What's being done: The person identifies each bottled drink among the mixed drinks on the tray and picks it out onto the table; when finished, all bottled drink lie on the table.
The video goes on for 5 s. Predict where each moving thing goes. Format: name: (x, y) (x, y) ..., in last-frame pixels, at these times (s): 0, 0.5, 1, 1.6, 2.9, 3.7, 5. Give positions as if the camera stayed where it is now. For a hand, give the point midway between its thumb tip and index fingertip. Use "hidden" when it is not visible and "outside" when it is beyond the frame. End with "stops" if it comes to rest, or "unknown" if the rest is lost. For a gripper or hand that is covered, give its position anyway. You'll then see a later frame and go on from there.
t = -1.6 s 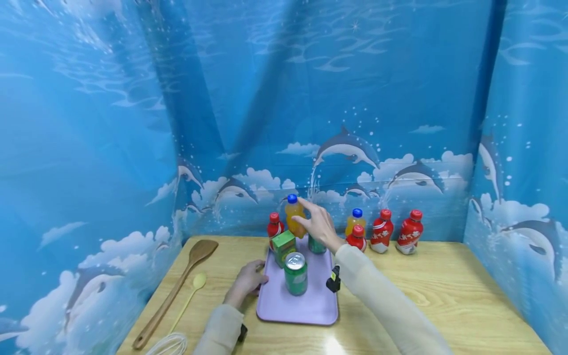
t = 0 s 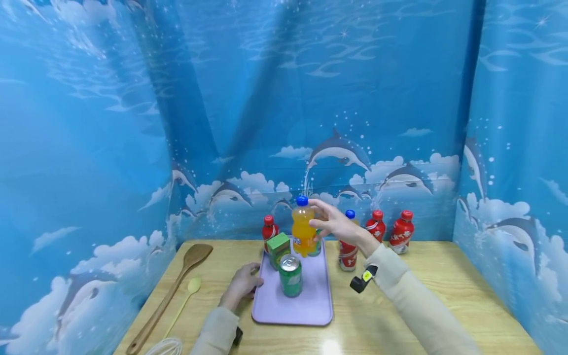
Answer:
orange soda bottle with blue cap: (304, 228) (331, 232) (367, 235) (378, 240) (380, 249) stops
right hand: (306, 211) (333, 216) (370, 220) (380, 229) (381, 229) (295, 220) (268, 227)

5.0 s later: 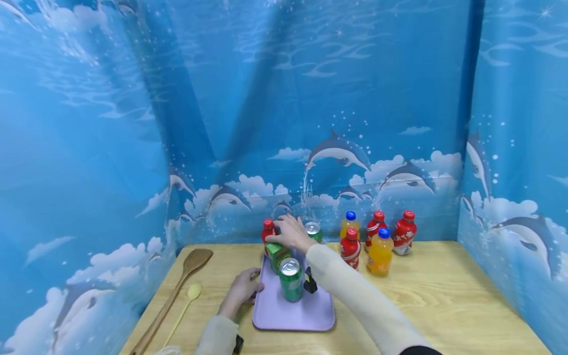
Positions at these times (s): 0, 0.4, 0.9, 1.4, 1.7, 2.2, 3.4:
red drink bottle: (269, 235) (269, 234) (273, 226) (279, 218) (283, 212) (292, 214) (352, 229)
right hand: (268, 231) (267, 229) (270, 219) (276, 209) (280, 202) (292, 199) (352, 212)

